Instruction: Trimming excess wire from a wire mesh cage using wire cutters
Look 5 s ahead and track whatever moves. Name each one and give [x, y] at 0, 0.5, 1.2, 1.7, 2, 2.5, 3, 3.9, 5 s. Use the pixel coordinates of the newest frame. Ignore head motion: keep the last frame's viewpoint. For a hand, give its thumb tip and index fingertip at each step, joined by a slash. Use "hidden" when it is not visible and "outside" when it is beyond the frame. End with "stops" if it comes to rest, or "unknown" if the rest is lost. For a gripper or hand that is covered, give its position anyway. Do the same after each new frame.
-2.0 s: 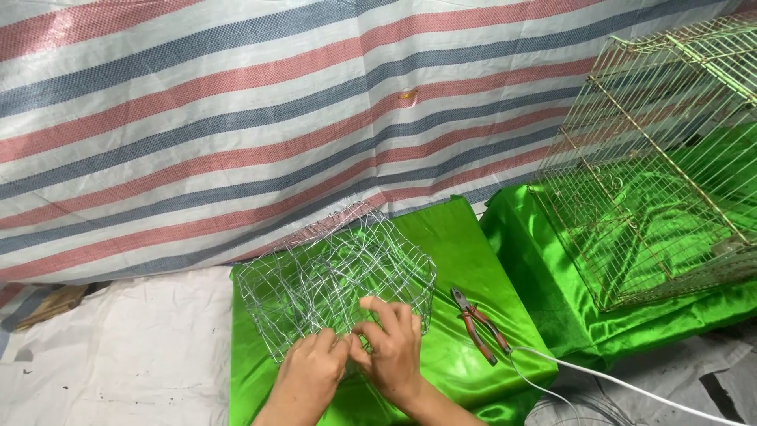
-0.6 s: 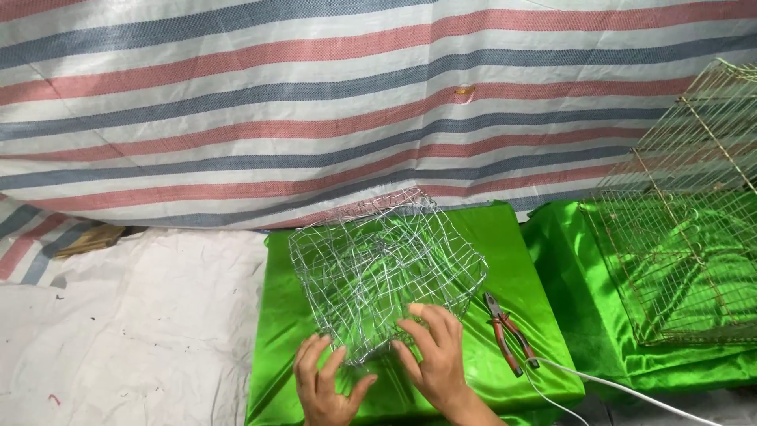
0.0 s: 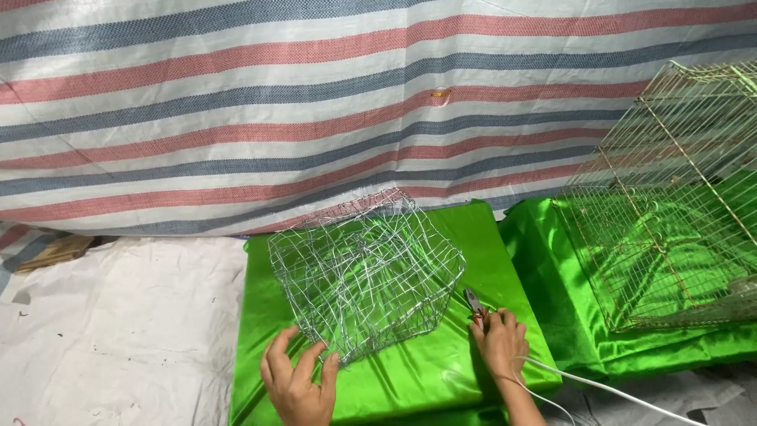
red-handled wire cutters: [481, 316] [489, 332] [391, 391] [379, 384] [381, 377] [372, 386] [393, 393] [392, 372] [392, 376]
left hand: [335, 353]/[321, 345] [337, 338]/[332, 348] [338, 339]/[335, 348] [342, 341]/[338, 356] [347, 338]/[339, 355] [351, 339]/[343, 357] [342, 336]/[339, 355] [345, 332]/[337, 350] [331, 338]/[343, 343]
right hand: [470, 326]/[487, 323] [487, 338]/[491, 332] outside/[383, 416] [383, 420]/[390, 415] [385, 406]/[370, 398] [362, 412]/[351, 405] [386, 425]/outside [392, 399]/[391, 405] [384, 410]/[386, 419]

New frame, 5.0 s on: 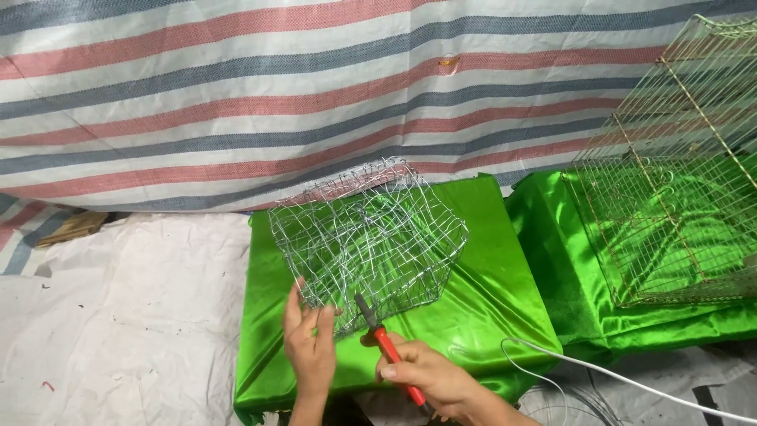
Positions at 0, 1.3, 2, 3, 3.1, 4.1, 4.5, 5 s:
red-handled wire cutters: [386, 342] [450, 337] [423, 286] [413, 268] [412, 267] [397, 259] [407, 257] [408, 256]
left hand: [328, 306]/[341, 312] [371, 308]/[365, 282] [367, 303]/[366, 286] stops
right hand: [379, 375]/[381, 384] [441, 379]/[440, 375] [450, 298]/[438, 280] [450, 268]/[433, 259] [445, 262]/[426, 250] [439, 255]/[430, 241] [442, 257]/[443, 247] [442, 261]/[430, 245]

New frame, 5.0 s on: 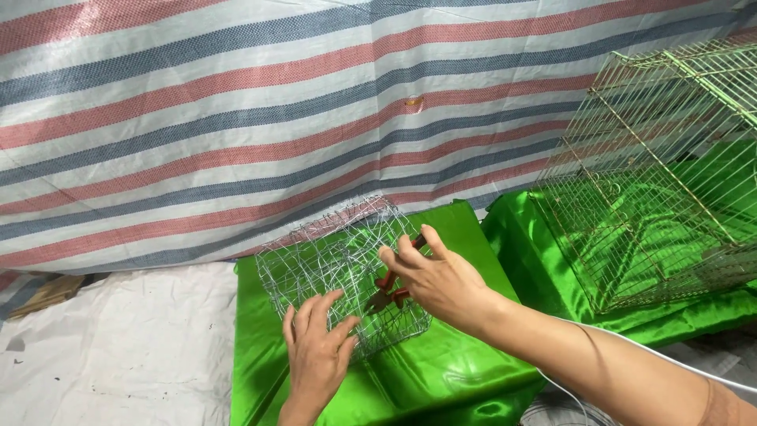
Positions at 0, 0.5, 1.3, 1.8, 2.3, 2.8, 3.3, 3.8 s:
red-handled wire cutters: [394, 286] [395, 291] [412, 311] [471, 311] [481, 317] [481, 314] stops
right hand: [425, 287]/[413, 273] [420, 294]/[410, 279] [445, 326]/[444, 312] [456, 331]/[459, 320] [476, 338]/[478, 323] [473, 335]/[483, 312] [475, 339]/[485, 314] [469, 346]/[480, 313]

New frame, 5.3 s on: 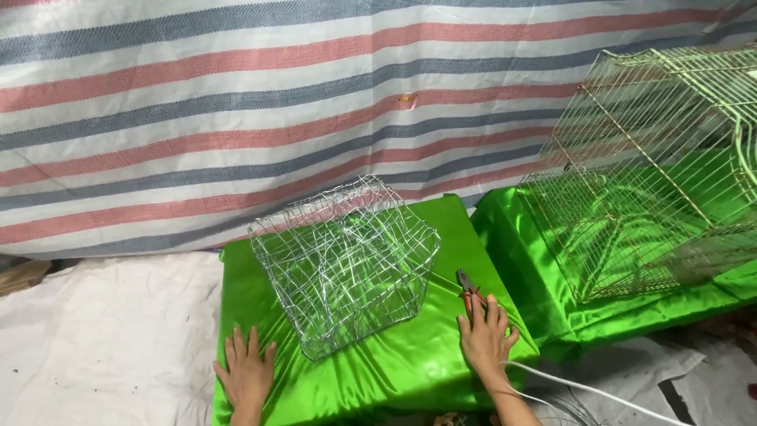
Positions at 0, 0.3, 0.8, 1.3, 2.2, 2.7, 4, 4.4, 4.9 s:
left hand: [274, 346]/[251, 328] [273, 345]/[251, 328] [274, 341]/[252, 326] [272, 341]/[252, 326] [272, 341]/[253, 326] [273, 339]/[254, 326] [272, 343]/[252, 327] [255, 336]/[230, 323] [324, 259]/[295, 220]
right hand: [460, 320]/[472, 300] [460, 319]/[472, 297] [458, 317]/[472, 296] [458, 318]/[472, 296] [458, 319]/[472, 297] [458, 318]/[471, 296] [459, 321]/[473, 298] [469, 323]/[472, 311] [449, 301]/[456, 283]

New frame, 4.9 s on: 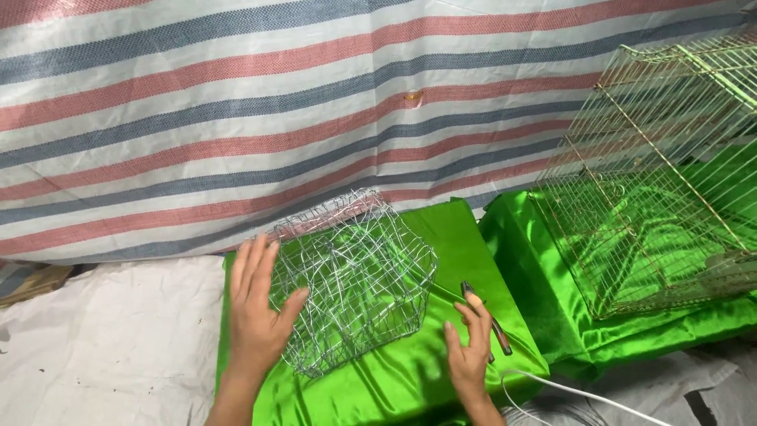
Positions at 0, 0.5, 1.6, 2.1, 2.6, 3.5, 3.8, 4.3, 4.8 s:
silver wire mesh cage: [345, 280] [342, 283] [355, 289] [353, 287] [357, 284] stops
left hand: [305, 290]/[277, 245] [327, 228]/[339, 239] [309, 365]/[290, 344] unknown
right hand: [449, 326]/[457, 305] [434, 282]/[433, 259] [453, 283]/[457, 260] [417, 289]/[422, 279] [421, 285]/[431, 287] [372, 360]/[374, 344] [363, 359]/[366, 344] [361, 358]/[364, 345] [371, 387]/[370, 367]

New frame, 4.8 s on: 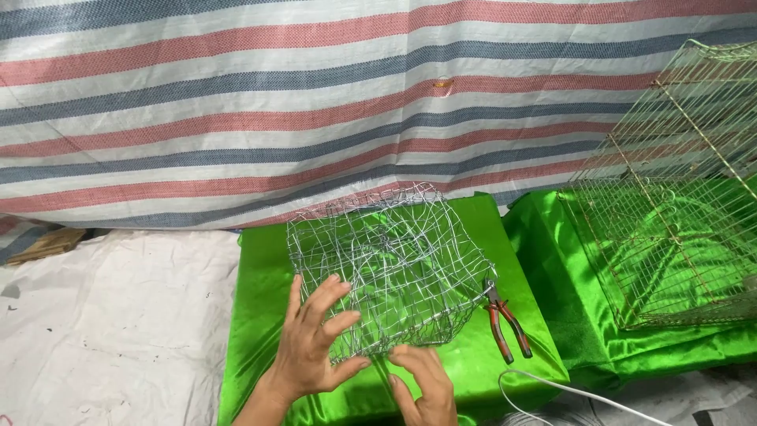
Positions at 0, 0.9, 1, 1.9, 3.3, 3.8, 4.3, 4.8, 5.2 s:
left hand: [368, 361]/[356, 314] [340, 299]/[316, 252] [339, 299]/[315, 252] [361, 262]/[348, 214] [379, 272]/[362, 233] [374, 272]/[355, 231] [317, 379]/[254, 348] [348, 356]/[303, 331] [340, 353]/[304, 331]
right hand: [391, 377]/[391, 356] [415, 362]/[416, 344] [431, 349]/[435, 331] [418, 265]/[429, 243] [440, 271]/[434, 263] [468, 275]/[471, 255] [459, 327]/[489, 304] [455, 298]/[493, 266] [456, 299]/[484, 266]

